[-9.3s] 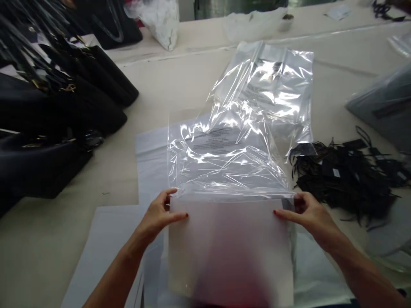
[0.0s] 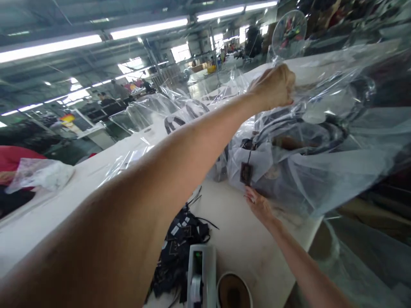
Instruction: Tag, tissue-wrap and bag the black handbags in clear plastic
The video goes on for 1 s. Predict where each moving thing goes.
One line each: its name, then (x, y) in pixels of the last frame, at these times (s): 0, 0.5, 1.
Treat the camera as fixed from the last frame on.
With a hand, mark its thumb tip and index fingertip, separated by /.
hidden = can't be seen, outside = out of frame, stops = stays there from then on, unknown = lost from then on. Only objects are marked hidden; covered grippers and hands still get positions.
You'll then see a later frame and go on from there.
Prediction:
clear plastic bag: (315, 141) (265, 163) (265, 163)
tissue-wrapped black handbag: (302, 167) (271, 179) (271, 179)
left hand: (292, 101)/(293, 100) (158, 259)/(146, 227) (154, 253)/(136, 243)
right hand: (245, 197)/(242, 188) (207, 218)/(211, 207) (181, 243)/(187, 219)

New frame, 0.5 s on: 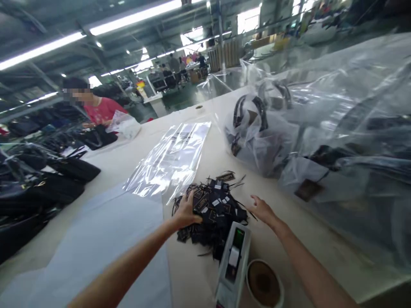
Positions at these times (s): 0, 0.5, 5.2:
left hand: (204, 217)/(197, 188) (194, 211)/(181, 197) (71, 231)/(65, 236)
right hand: (247, 205)/(251, 196) (217, 214)/(224, 196) unknown

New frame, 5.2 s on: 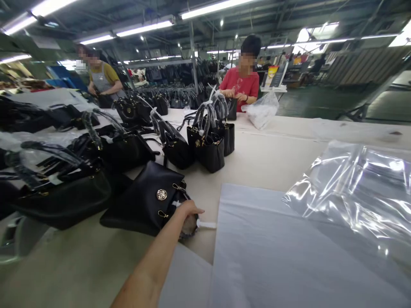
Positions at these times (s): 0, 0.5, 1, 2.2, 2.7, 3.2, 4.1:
black handbag with gold emblem: (146, 202) (145, 207) (206, 275) outside outside outside outside
left hand: (204, 215)/(195, 216) (196, 203)/(194, 211) unknown

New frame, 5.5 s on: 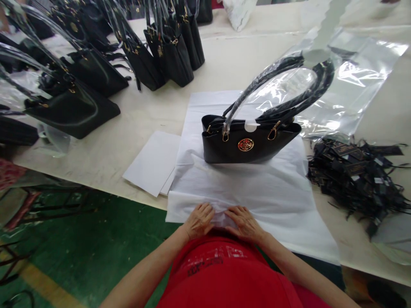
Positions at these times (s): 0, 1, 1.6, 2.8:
black handbag with gold emblem: (247, 143) (247, 143) (247, 143) (260, 131)
white tissue paper sheet: (247, 188) (247, 192) (252, 168) (236, 156)
left hand: (213, 224)/(215, 213) (225, 239)/(222, 241) (227, 220)/(236, 217) (250, 124)/(247, 133)
right hand: (227, 227)/(224, 214) (233, 205)/(227, 204) (245, 161)/(233, 156) (282, 89)/(287, 84)

